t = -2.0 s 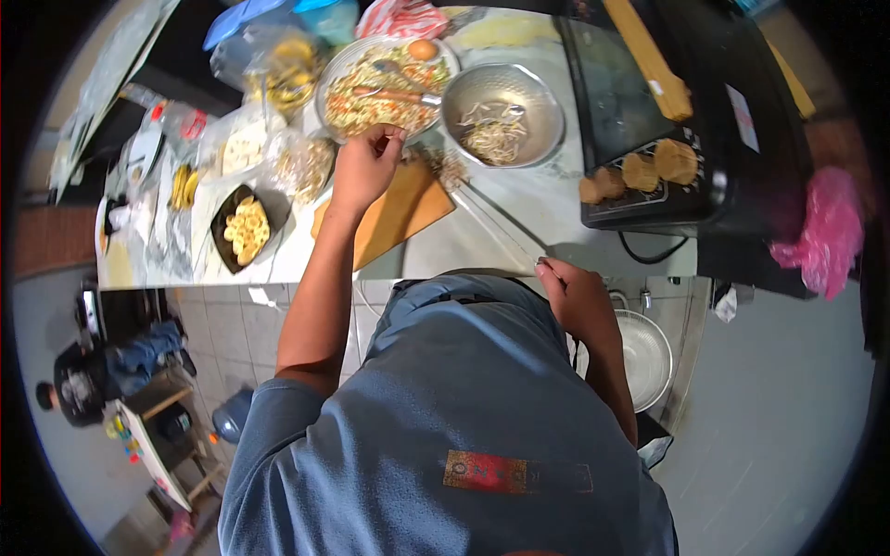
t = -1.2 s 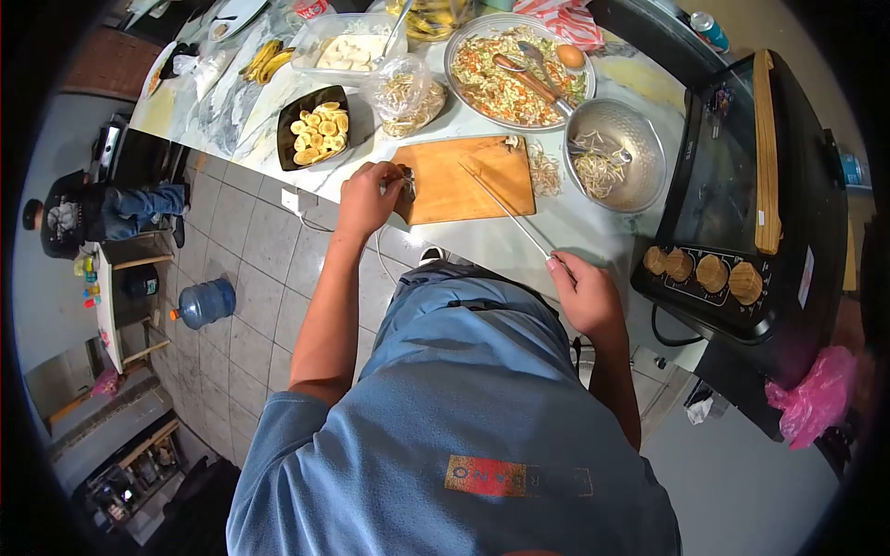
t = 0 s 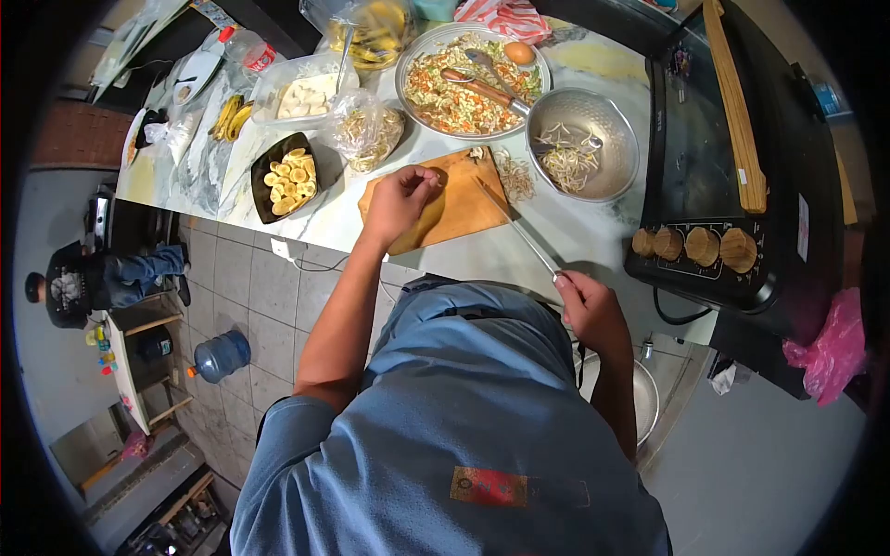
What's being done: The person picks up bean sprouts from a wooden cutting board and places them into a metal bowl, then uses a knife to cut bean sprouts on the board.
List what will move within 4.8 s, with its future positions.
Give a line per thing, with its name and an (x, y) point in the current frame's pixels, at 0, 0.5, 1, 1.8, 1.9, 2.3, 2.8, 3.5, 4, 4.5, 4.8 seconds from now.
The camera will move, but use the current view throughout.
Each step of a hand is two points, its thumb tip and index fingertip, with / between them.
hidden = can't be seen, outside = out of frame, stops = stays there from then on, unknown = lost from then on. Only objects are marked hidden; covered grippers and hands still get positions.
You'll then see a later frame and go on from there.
long kitchen knife: (530, 240) (494, 237) (490, 233) (512, 220) (533, 220) (563, 244) (571, 262) (564, 252) (527, 242) (512, 236) (539, 251)
pale bean sprout: (432, 181) (431, 184) (431, 187) (425, 188) (428, 182) (476, 156) (556, 136) hidden hidden hidden hidden
left hand: (432, 182)/(431, 182) (429, 192)/(421, 186) (426, 191)/(422, 186) (418, 192)/(415, 186) (419, 189)/(414, 185) (469, 159)/(466, 156) (541, 143)/(548, 132) (518, 141)/(527, 132) (407, 154)/(403, 157) (387, 188)/(383, 188) (469, 148)/(466, 146)
right hand: (562, 278)/(559, 279) (529, 275)/(529, 281) (521, 266)/(526, 269) (530, 259)/(541, 257) (552, 262)/(559, 264) (579, 287)/(587, 280) (584, 310)/(589, 303) (582, 300)/(586, 290) (552, 287)/(558, 273) (542, 277)/(550, 263) (568, 295)/(574, 284)

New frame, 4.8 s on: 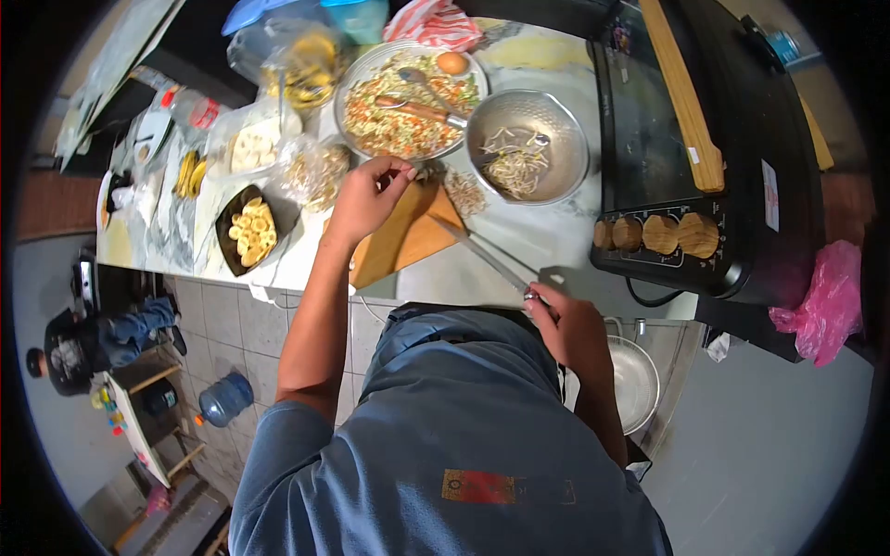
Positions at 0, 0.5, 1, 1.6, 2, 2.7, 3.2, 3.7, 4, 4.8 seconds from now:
long kitchen knife: (495, 264) (506, 252) (514, 250) (512, 265) (522, 262) (521, 272) (472, 268) (453, 273) stops
pale bean sprout: hidden hidden hidden hidden hidden (462, 134) (396, 230) stops
left hand: (410, 174)/(407, 172) (478, 133)/(476, 133) (483, 138)/(477, 143) (480, 135)/(475, 136) (485, 137)/(477, 139) (459, 143)/(453, 138) (391, 241)/(382, 234) (401, 240)/(387, 232) (394, 236)/(388, 234) (395, 235)/(388, 232)
right hand: (529, 303)/(536, 290) (542, 290)/(543, 276) (550, 290)/(551, 277) (546, 300)/(545, 287) (555, 300)/(554, 287) (553, 312)/(555, 297) (508, 302)/(513, 291) (487, 304)/(490, 290) stops

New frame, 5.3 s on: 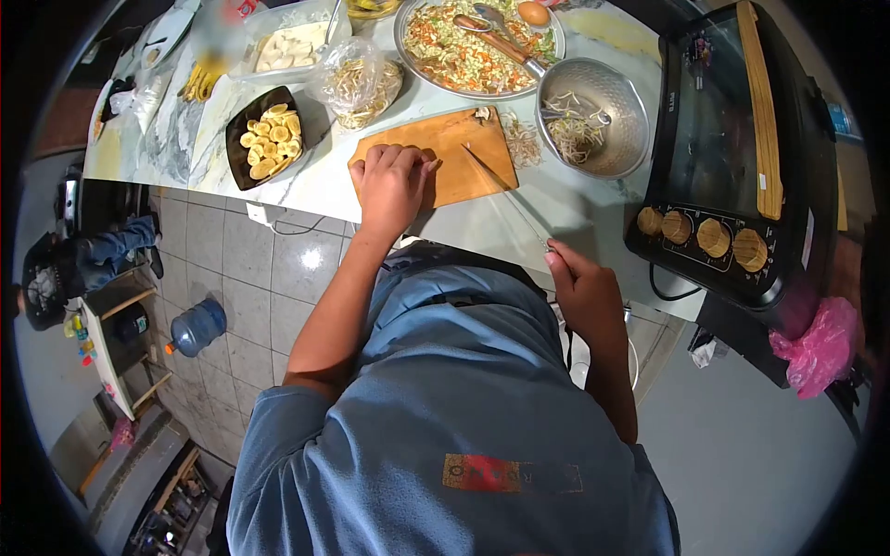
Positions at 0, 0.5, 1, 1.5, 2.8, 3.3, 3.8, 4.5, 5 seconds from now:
long kitchen knife: (523, 211) (541, 227) (563, 246) (561, 241) (563, 249) (572, 262) (527, 238) (501, 226) (497, 230)
pale bean sprout: (435, 161) (463, 119) (516, 130) (526, 135) (517, 123) (583, 107) hidden hidden hidden
left hand: (430, 166)/(421, 162) (458, 123)/(447, 121) (509, 129)/(510, 126) (522, 133)/(523, 123) (507, 134)/(514, 115) (571, 113)/(579, 99) (408, 128)/(404, 119) (369, 186)/(366, 176) (375, 188)/(371, 175)
right hand: (550, 256)/(551, 247) (570, 274)/(572, 261) (585, 295)/(587, 280) (585, 287)/(584, 276) (588, 298)/(587, 283) (593, 314)/(591, 299) (562, 281)/(561, 268) (545, 266)/(544, 250) (540, 271)/(540, 251)

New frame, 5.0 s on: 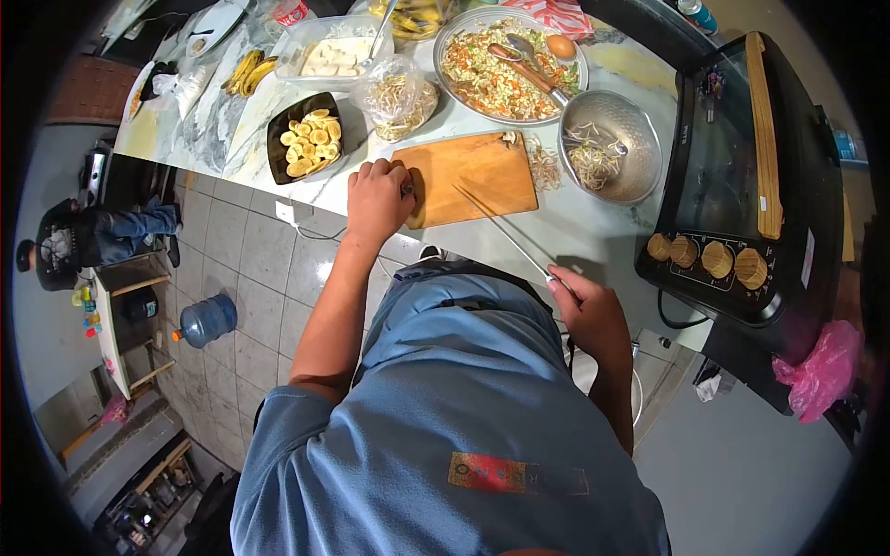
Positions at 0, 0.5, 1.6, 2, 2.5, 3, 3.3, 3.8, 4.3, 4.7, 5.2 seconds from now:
long kitchen knife: (516, 245) (515, 244) (552, 244) (544, 234) (537, 224) (525, 215) (529, 209) (530, 209) (533, 204) (530, 204) (528, 198)
pale bean sprout: hidden (410, 185) (473, 179) (469, 179) (462, 169) (462, 158) (464, 156) (464, 157) (465, 156) (465, 153) (471, 142)
left hand: (405, 197)/(402, 185) (403, 190)/(401, 180) (464, 187)/(454, 175) (463, 176)/(458, 174) (454, 169)/(451, 162) (451, 160)/(451, 154) (453, 161)/(454, 153) stops
right hand: (553, 285)/(555, 268) (550, 285)/(553, 268) (575, 288)/(578, 279) (571, 275)/(572, 261) (569, 266)/(571, 257) (559, 255)/(560, 248) (561, 245)/(564, 239) (565, 243)/(568, 242) (567, 240)/(569, 237) (566, 236)/(569, 233) (564, 226)/(569, 235)

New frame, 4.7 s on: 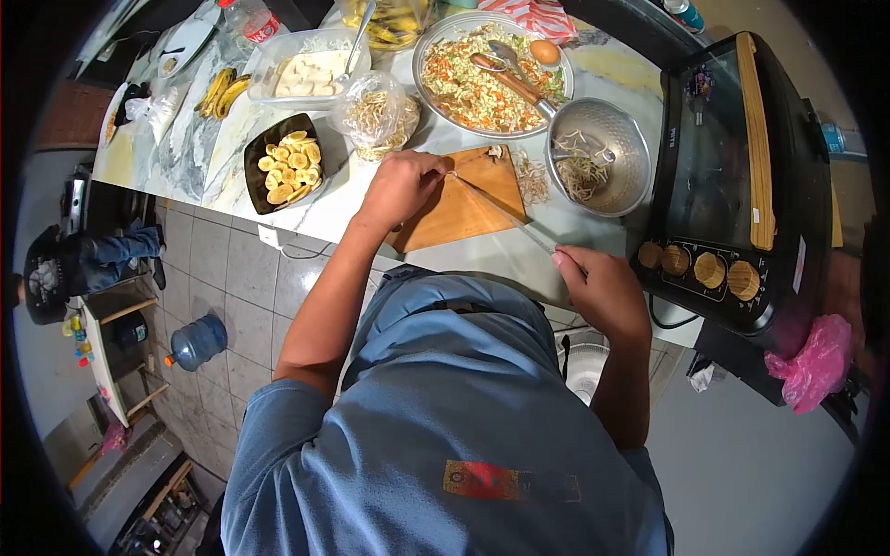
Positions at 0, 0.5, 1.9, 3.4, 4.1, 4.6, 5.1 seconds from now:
long kitchen knife: (521, 225) (520, 221) (554, 244) (527, 245) (531, 246) (543, 249) (541, 249)
pale bean sprout: hidden hidden hidden hidden (394, 203) (424, 175) (427, 182)
left hand: (438, 177)/(440, 170) (438, 174)/(439, 166) (443, 168)/(447, 159) (383, 197)/(381, 191) (384, 204)/(380, 198) (415, 175)/(408, 178) (416, 180)/(414, 171)
right hand: (560, 257)/(561, 251) (558, 248)/(562, 255) (577, 290)/(576, 289) (567, 279)/(567, 264) (573, 277)/(572, 264) (579, 284)/(577, 271) (575, 286)/(575, 274)

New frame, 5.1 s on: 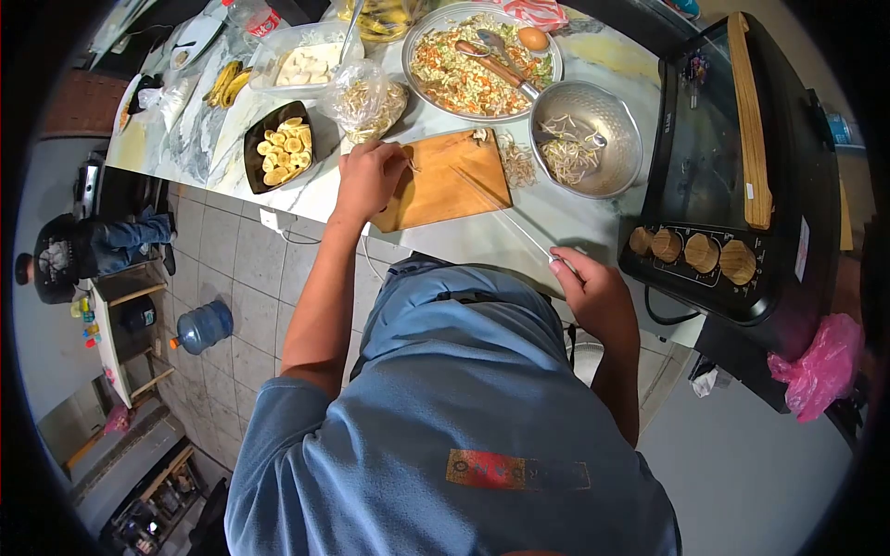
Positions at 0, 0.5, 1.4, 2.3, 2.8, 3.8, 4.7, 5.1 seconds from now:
long kitchen knife: (520, 228) (535, 229) (514, 222) (500, 225) (497, 219) (541, 225) (567, 250) (560, 251)
pale bean sprout: (412, 164) (437, 160) (451, 164) (453, 168) (451, 169) (451, 154) (558, 139) hidden
left hand: (401, 162)/(400, 154) (427, 163)/(427, 156) (444, 172)/(435, 164) (448, 176)/(439, 169) (447, 175)/(440, 168) (441, 159)/(432, 154) (554, 133)/(548, 125) (507, 117)/(501, 111)
right hand: (554, 267)/(557, 256) (563, 270)/(566, 260) (542, 263)/(541, 258) (526, 266)/(527, 263) (521, 261)/(525, 258) (554, 272)/(558, 264) (586, 301)/(585, 291) (583, 298)/(583, 290)

